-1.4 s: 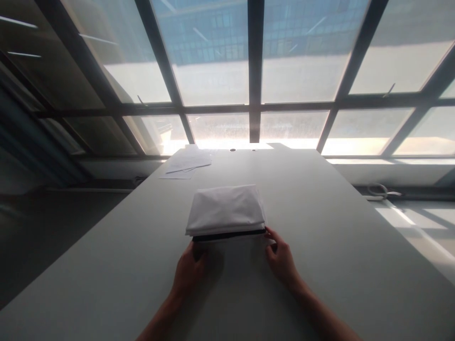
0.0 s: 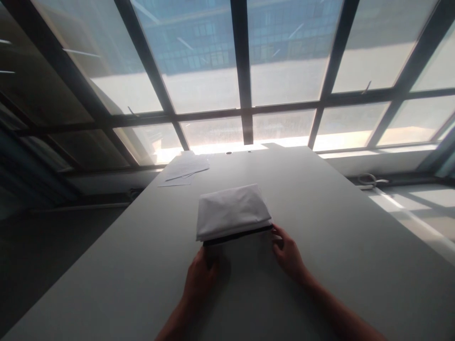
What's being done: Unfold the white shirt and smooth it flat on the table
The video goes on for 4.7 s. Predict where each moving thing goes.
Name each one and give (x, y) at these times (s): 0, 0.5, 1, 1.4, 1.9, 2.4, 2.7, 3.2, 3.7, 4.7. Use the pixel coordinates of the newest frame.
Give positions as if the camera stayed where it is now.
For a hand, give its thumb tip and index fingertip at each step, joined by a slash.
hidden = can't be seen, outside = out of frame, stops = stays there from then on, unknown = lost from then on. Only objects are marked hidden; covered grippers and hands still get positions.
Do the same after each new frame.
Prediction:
white shirt: (232, 210) (232, 208) (233, 204) (237, 185) (238, 181) (240, 180) (240, 180) (186, 186) (154, 246) (114, 272)
navy shirt: (237, 235) (237, 236) (237, 235) (239, 209) (241, 203) stops
left hand: (214, 259)/(214, 241) (214, 254)/(214, 239) (216, 243)/(216, 232) (223, 215)/(223, 207) (222, 215)/(223, 204) (228, 197)/(226, 181) (237, 188)/(238, 179) (139, 183)/(147, 186) (138, 257)/(128, 245) (168, 250)/(162, 239)
right hand: (274, 246)/(269, 224) (274, 240)/(269, 220) (266, 215)/(261, 211) (266, 199)/(265, 197) (268, 195)/(267, 193) (267, 196)/(266, 193) (267, 195)/(266, 192) (267, 197)/(266, 193) stops

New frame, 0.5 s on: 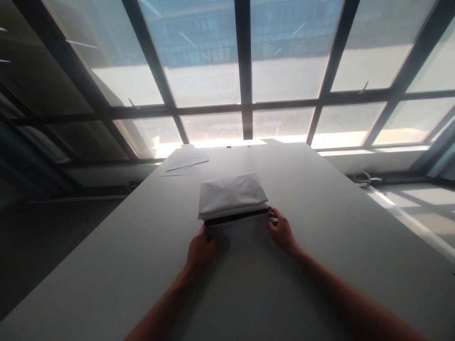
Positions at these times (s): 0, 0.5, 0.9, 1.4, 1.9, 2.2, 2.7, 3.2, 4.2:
white shirt: (232, 194) (232, 191) (236, 174) (238, 171) (239, 170) (239, 169) (188, 172) (157, 228) (122, 244)
navy shirt: (236, 216) (236, 215) (238, 195) (240, 189) stops
left hand: (214, 237)/(214, 224) (215, 227)/(215, 218) (222, 203)/(222, 197) (221, 203)/(222, 193) (228, 186)/(226, 170) (236, 177)/(237, 170) (143, 169)/(151, 172) (142, 239)/(132, 229) (170, 234)/(164, 225)
right hand: (270, 225)/(266, 207) (263, 203)/(259, 200) (264, 190)/(263, 188) (266, 186)/(265, 185) (265, 186)/(264, 184) (265, 185)/(264, 184) (265, 188)/(264, 185) stops

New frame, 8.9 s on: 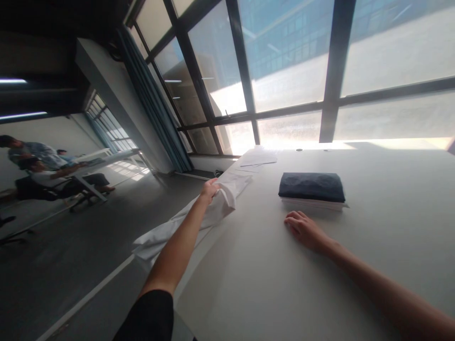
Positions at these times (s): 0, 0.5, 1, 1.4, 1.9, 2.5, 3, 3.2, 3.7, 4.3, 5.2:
white shirt: (210, 210) (215, 211) (210, 215) (189, 229) stops
navy shirt: (311, 187) (311, 187) (311, 187) (311, 187) (314, 179) (269, 208) (269, 212) (239, 201) (188, 213) (192, 210) (194, 210)
left hand: (223, 187)/(219, 179) (261, 182)/(260, 178) (257, 199)/(260, 194) (279, 194)/(274, 180) (290, 169)/(291, 173) (242, 190)/(240, 188) (247, 206)/(250, 194) (210, 186)/(210, 181) (152, 229)/(157, 224) (155, 239)/(155, 229) (238, 183)/(240, 175)
right hand: (292, 226)/(284, 227) (293, 225)/(285, 226) (292, 225)/(284, 225) (291, 223)/(284, 224) (298, 206)/(296, 203) (303, 204)/(307, 212) (298, 213)/(295, 201) (291, 201)/(286, 191) (229, 189)/(227, 179) (243, 175)/(244, 173) (271, 236)/(260, 230)

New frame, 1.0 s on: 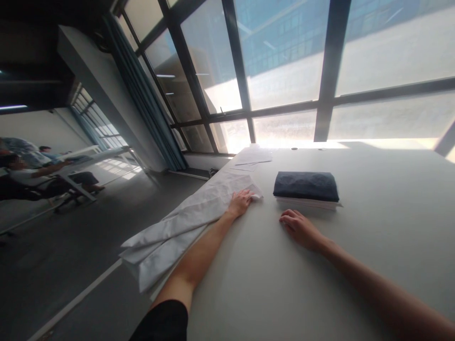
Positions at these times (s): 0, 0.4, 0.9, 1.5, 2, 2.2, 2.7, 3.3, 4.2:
white shirt: (203, 217) (179, 232) stops
navy shirt: (306, 186) (306, 186) (308, 179) (263, 208) (265, 212) (235, 201) (181, 213) (186, 210) (187, 211)
left hand: (252, 198)/(255, 194) (275, 193)/(269, 179) (285, 168)/(286, 172) (237, 189)/(234, 188) (242, 205)/(245, 193) (204, 185)/(204, 180) (141, 231)/(148, 225) (145, 242)/(145, 231) (232, 182)/(235, 174)
right hand: (287, 225)/(279, 225) (286, 223)/(279, 224) (293, 205)/(291, 202) (298, 204)/(302, 211) (293, 213)/(290, 200) (286, 200)/(281, 190) (224, 188)/(222, 178) (238, 174)/(239, 172) (266, 237)/(255, 230)

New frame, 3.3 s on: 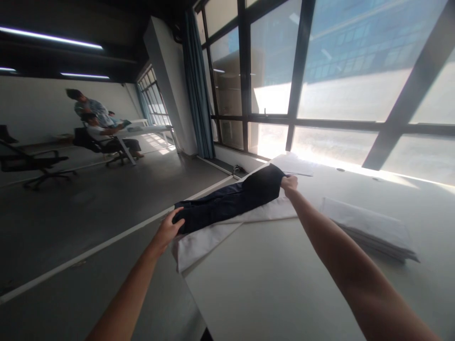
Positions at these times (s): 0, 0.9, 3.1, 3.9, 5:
navy shirt: (227, 202) (222, 202) (283, 189) stops
white shirt: (366, 224) (366, 224) (291, 207) (223, 208) (329, 241)
white shirt: hidden hidden (362, 231) (362, 231) (345, 229)
left hand: (183, 219)/(184, 208) (270, 186)/(272, 178) (257, 177)/(257, 177) (192, 235)/(183, 223) (328, 232)/(319, 215)
right hand: (280, 179)/(280, 178) (310, 260)/(299, 248) (316, 230)/(313, 244) unknown

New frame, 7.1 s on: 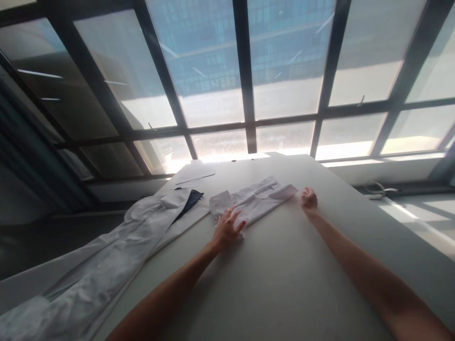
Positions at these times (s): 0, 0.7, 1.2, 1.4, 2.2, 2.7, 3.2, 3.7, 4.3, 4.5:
white shirt: (252, 202) (264, 192) (278, 194) (289, 210) (280, 234) (268, 241) stops
left hand: (243, 223)/(241, 212) (268, 214)/(271, 208) (249, 208)/(253, 199) (234, 200)/(234, 191) (253, 205)/(254, 209) (245, 202)/(240, 193) (241, 188)/(237, 182) (246, 183)/(247, 176) (258, 194)/(255, 189) (250, 187)/(247, 181)
right hand: (302, 192)/(302, 188) (271, 210)/(269, 205) (266, 213)/(269, 214) (261, 223)/(256, 220) (301, 229)/(303, 226) (291, 198)/(291, 190) (280, 193)/(282, 188) (284, 179)/(282, 174) (272, 195)/(274, 189) (282, 183)/(283, 180)

